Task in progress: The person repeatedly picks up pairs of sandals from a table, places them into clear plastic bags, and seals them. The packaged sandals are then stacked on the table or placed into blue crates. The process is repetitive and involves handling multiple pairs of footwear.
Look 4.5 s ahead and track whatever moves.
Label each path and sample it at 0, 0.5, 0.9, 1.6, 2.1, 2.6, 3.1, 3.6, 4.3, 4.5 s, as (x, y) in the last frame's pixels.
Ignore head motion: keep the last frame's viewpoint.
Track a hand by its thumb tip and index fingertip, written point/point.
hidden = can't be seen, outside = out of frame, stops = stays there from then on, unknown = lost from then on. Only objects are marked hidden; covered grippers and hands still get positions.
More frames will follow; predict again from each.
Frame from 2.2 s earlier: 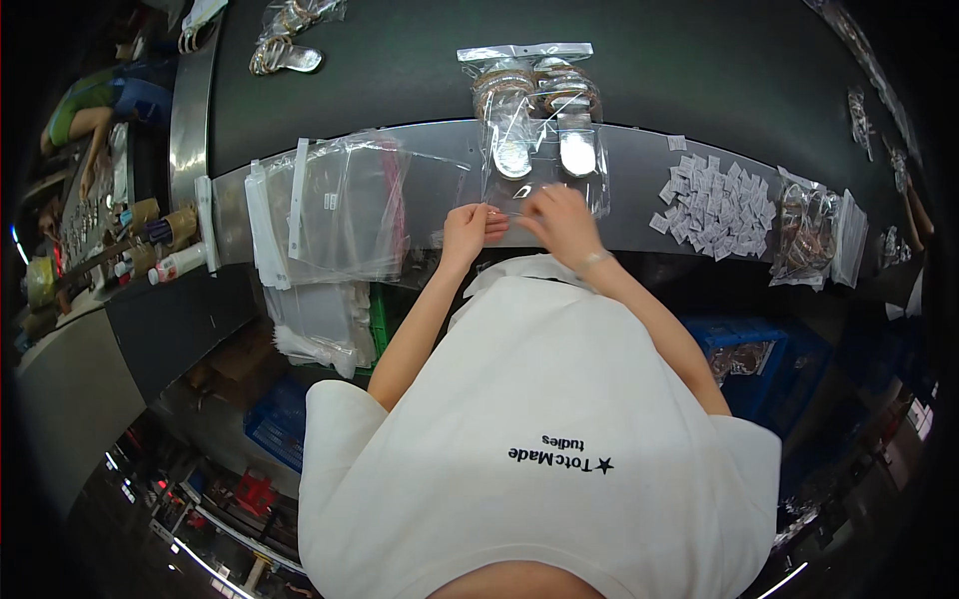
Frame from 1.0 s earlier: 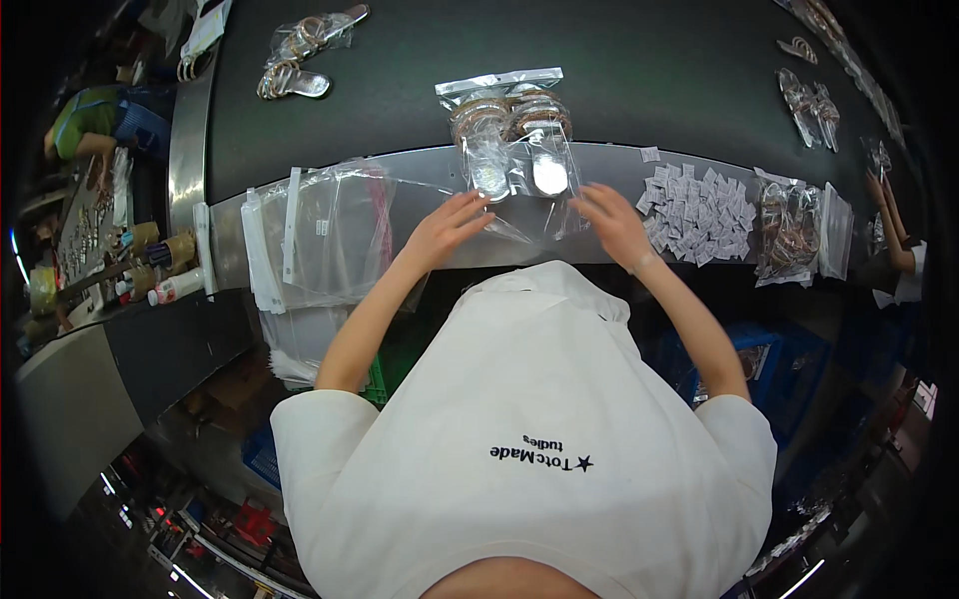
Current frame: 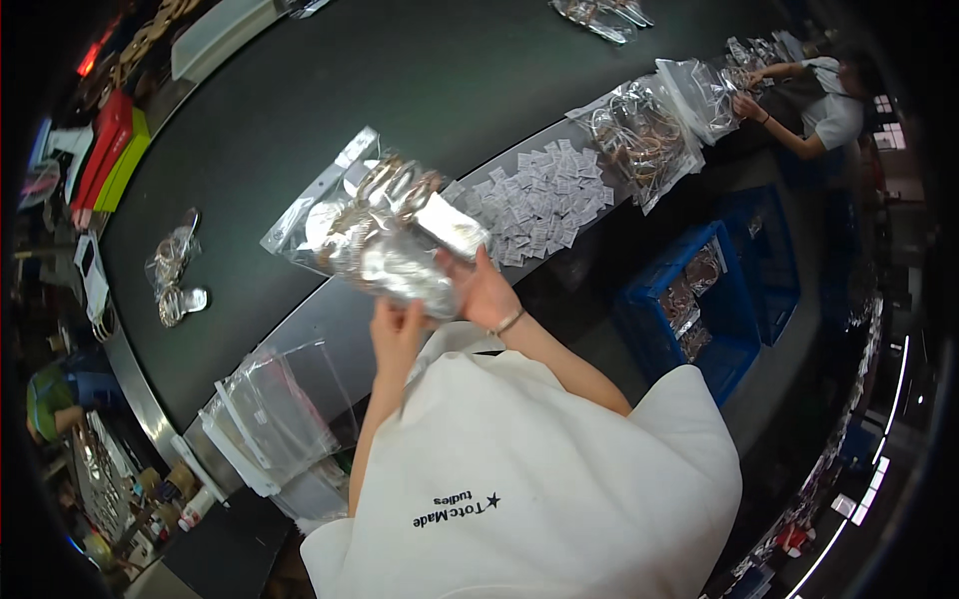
bagged pair of silver sandals: (387, 228) (671, 130) (646, 145) (639, 138) stops
silver strappy sandal: (180, 302) (180, 302) (180, 302) (180, 302) (248, 265) (364, 260) (404, 260) (297, 311) (319, 404) (321, 404)
silver sandal in plastic sleeve: (174, 252) (174, 252) (174, 252) (174, 252) (174, 252) (203, 235) (321, 320) (284, 354) (325, 437) (330, 441)
clear plastic bag with white header: (282, 412) (282, 412) (282, 412) (282, 412) (282, 412) (282, 412) (282, 412) (282, 412) (255, 429) (252, 428)
small white desiccant packet: (452, 193) (452, 193) (452, 193) (448, 195) (312, 246) (417, 266) (425, 284) (326, 356) (336, 413) (333, 418)
left hand: (412, 307)/(409, 305) (324, 388)/(294, 376) (320, 383)/(290, 390) (248, 332)/(223, 333) (277, 264)/(269, 257) (219, 246)/(216, 244) (328, 329)/(297, 322) (307, 356)/(284, 354) (270, 423)/(269, 420) (270, 418)/(268, 412)
right hand: (480, 244)/(457, 246) (699, 172)/(687, 174) (689, 163)/(707, 177) (462, 195)/(464, 185) (331, 243)/(324, 248) (433, 265)/(435, 258) (435, 273)/(437, 269) (335, 343)/(337, 320) (334, 399)/(340, 383) (330, 402)/(333, 384)

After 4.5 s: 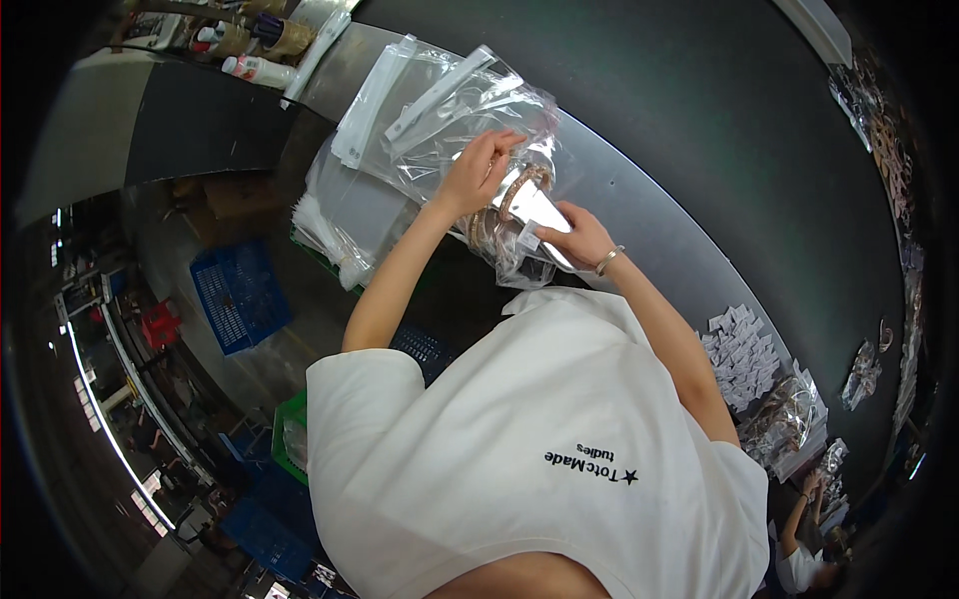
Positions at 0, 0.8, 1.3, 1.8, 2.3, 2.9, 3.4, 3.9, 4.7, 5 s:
silver strappy sandal: (536, 213) (552, 193) (735, 157) (692, 233) (719, 221) (719, 234) (719, 236) (716, 237) (695, 270) hidden
silver sandal in plastic sleeve: (501, 240) (528, 237) (680, 126) (651, 208) (672, 192) (681, 201) (684, 201) (681, 199) (670, 213) hidden
clear plastic bag with white header: (472, 127) (516, 145) (726, 144) (671, 219) (691, 204) (694, 216) (695, 218) (695, 223) (687, 235) (782, 327)
small white desiccant packet: (529, 235) (625, 198) (695, 173) hidden hidden hidden hidden hidden hidden hidden
left hand: (501, 153)/(504, 147) (568, 195)/(573, 188) (635, 226)/(636, 208) (645, 267)/(650, 238) (626, 245)/(627, 249) (621, 246)/(625, 256) (622, 248)/(624, 259) (604, 243)/(622, 235) (660, 221)/(640, 226) (781, 333)/(797, 322)
right hand: (542, 223)/(551, 214) (566, 227)/(577, 218) (711, 184)/(705, 188) (682, 243)/(697, 241) (662, 256)/(675, 248) (627, 265)/(636, 266) (622, 272)/(630, 270) (677, 391)/(679, 380) (703, 289)/(701, 283) (776, 338)/(809, 337)

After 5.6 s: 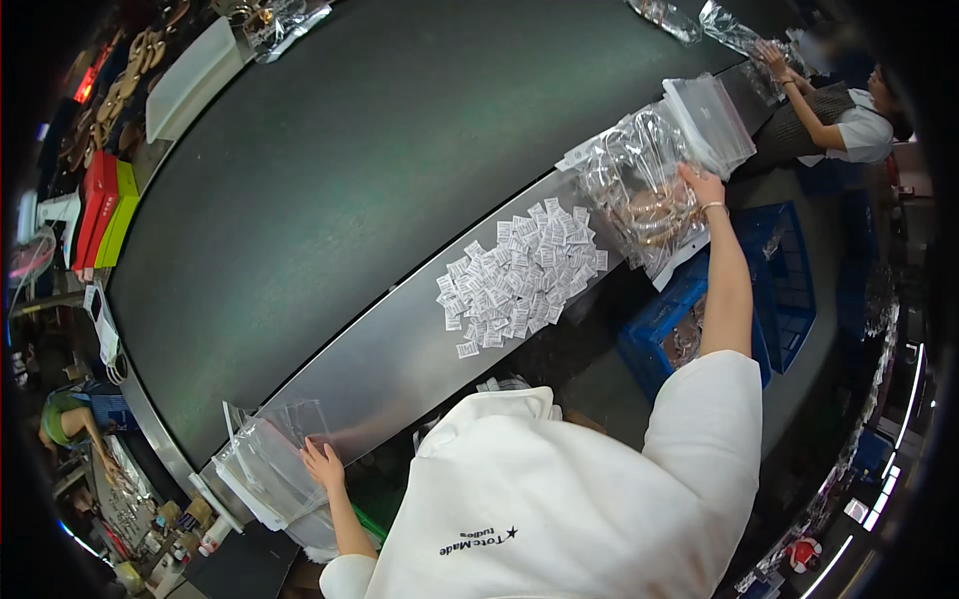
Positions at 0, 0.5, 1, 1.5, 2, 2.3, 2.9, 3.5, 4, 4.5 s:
stack of bagged sandals: (635, 189) (635, 189) (646, 194) (625, 190) (659, 230) (656, 346) (674, 362) (681, 362) stops
left hand: (323, 444)/(304, 437) (327, 392)/(315, 383) (587, 289)/(568, 262) (623, 204)/(574, 203) (650, 248)/(610, 221) (648, 333)/(624, 297) (659, 322)/(651, 323) (668, 327)/(659, 319) stops
right hand: (681, 167)/(691, 172) (625, 177)/(645, 138) (630, 156)/(640, 123) (643, 159)/(652, 176) (701, 214)/(685, 211) (693, 364)/(682, 358) (701, 393)/(687, 385) (708, 390)/(696, 380) stops

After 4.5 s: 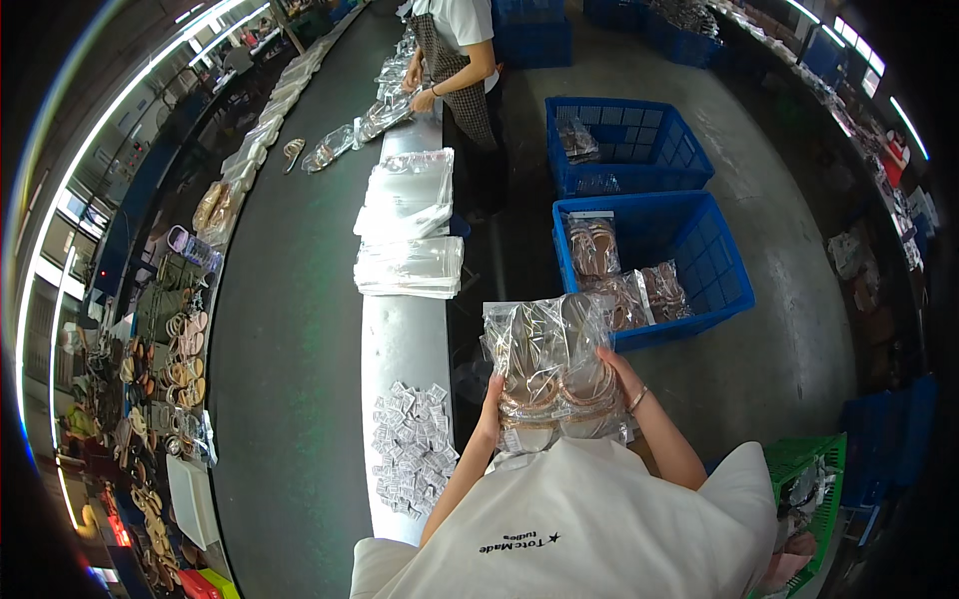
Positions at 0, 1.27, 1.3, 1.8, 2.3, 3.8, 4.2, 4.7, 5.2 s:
stack of bagged sandals: (554, 368) (539, 358) (537, 357) (402, 340) (401, 332) (392, 330) stops
silver strappy sandal: hidden hidden hidden hidden hidden outside outside outside (383, 573)
left hand: (497, 377)/(514, 372) (487, 374)/(494, 366) (483, 376)/(488, 367) (380, 374)/(374, 369) (378, 378)/(380, 367) outside outside outside outside
right hand: (601, 350)/(589, 355) (585, 334)/(570, 344) (583, 332)/(569, 341) (403, 294)/(413, 290) (404, 342)/(397, 296) (433, 438)/(447, 412) (426, 438)/(438, 417) (407, 439)/(412, 429) (387, 560)/(387, 561)

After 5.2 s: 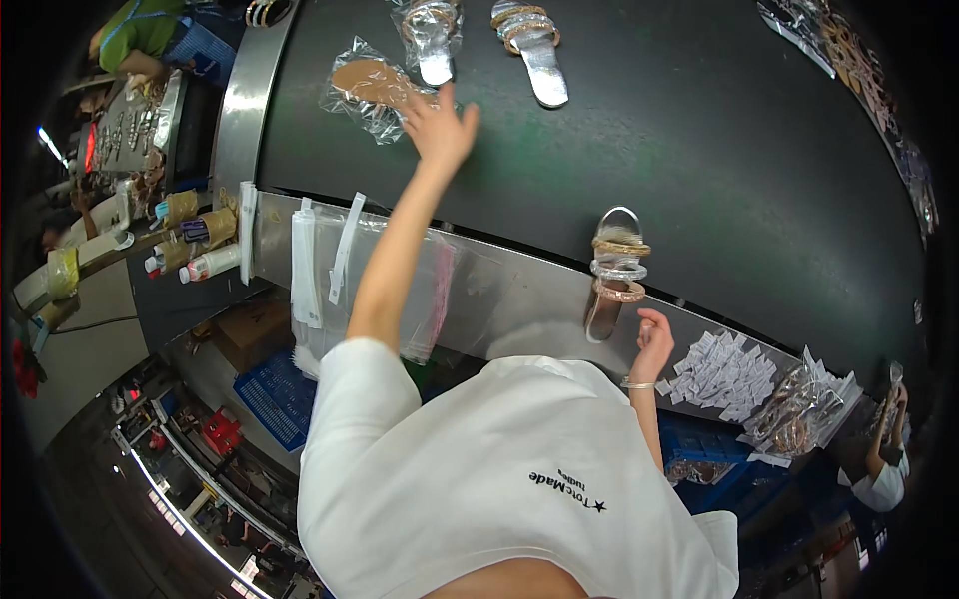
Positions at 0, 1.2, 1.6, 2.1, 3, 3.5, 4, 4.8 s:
silver strappy sandal: (614, 273) (597, 264) (544, 309) (519, 329) (600, 295) (622, 306) (617, 301) (745, 332)
silver sandal in plastic sleeve: (378, 88) (524, 297) (500, 358) (480, 383) (562, 347) (568, 361) (596, 373) (664, 404)
clear plastic bag with white header: (397, 282) (397, 282) (396, 273) (429, 297) (540, 270) (551, 295) (565, 315) (715, 370)
small white desiccant packet: hidden (568, 315) (556, 353) (532, 363) (601, 341) (618, 347) hidden hidden
left hand: (479, 116)/(454, 95) (525, 323)/(532, 304) (453, 287)/(452, 280) (471, 319)/(473, 308) (562, 345)/(572, 337) (593, 363)/(609, 361) (604, 379)/(622, 387) (602, 390)/(617, 379)
right hand: (650, 320)/(644, 310) (567, 327)/(574, 311) (553, 358)/(573, 333) (533, 363)/(536, 337) (600, 346)/(606, 324) (621, 353)/(630, 326) (631, 360)/(653, 333) (709, 392)/(698, 380)

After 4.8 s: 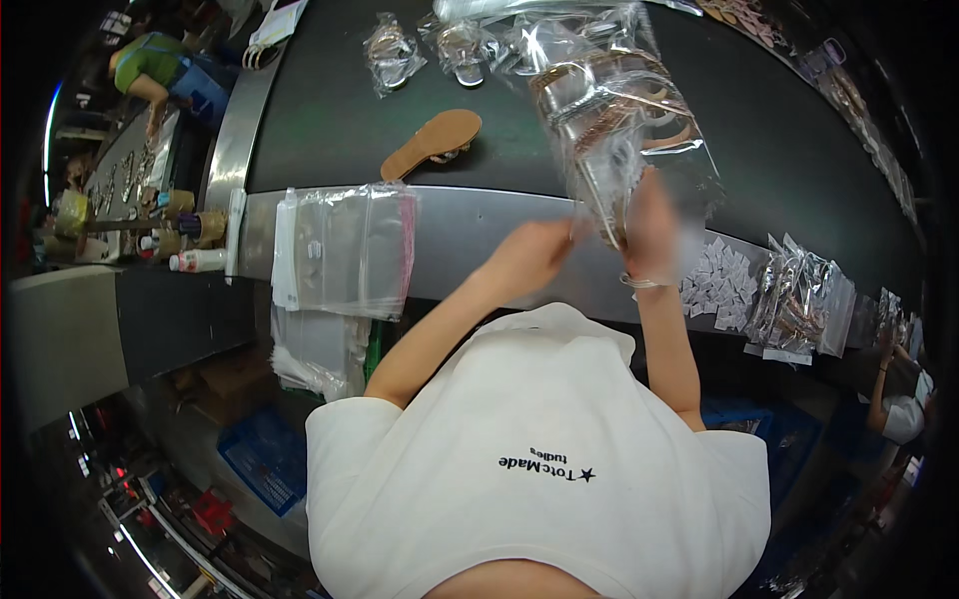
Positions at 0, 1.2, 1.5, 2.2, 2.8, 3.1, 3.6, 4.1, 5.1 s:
silver strappy sandal: (647, 123) (606, 196) (603, 199) (608, 207) (583, 257) (636, 269) (724, 293) hidden hidden
silver sandal in plastic sleeve: (584, 138) (553, 192) (553, 199) (555, 193) (536, 254) (588, 262) (681, 281) hidden hidden
clear plastic bag with white header: (614, 112) (580, 200) (576, 202) (584, 198) (561, 254) (586, 233) (712, 274) (803, 334) (787, 322)
strappy sandal with tan sole: (432, 144) (432, 144) (432, 144) (432, 144) (432, 144) (432, 144) (432, 144) (432, 144) (570, 136)
left hand: (556, 226)/(567, 214) (526, 262)/(536, 275) (529, 266)/(539, 277) (511, 264)/(526, 254) (507, 275)/(504, 283) (573, 249)/(569, 248) (642, 322)/(648, 317) (511, 223)/(516, 218) (523, 146)/(524, 132)
right hand: (646, 174)/(635, 179) (529, 276)/(536, 269) (555, 297)/(563, 294) (618, 280)/(616, 272) (586, 286)/(585, 303) (600, 252)/(585, 263) (710, 339)/(704, 327) (811, 354)/(802, 351) (719, 323)/(726, 334)

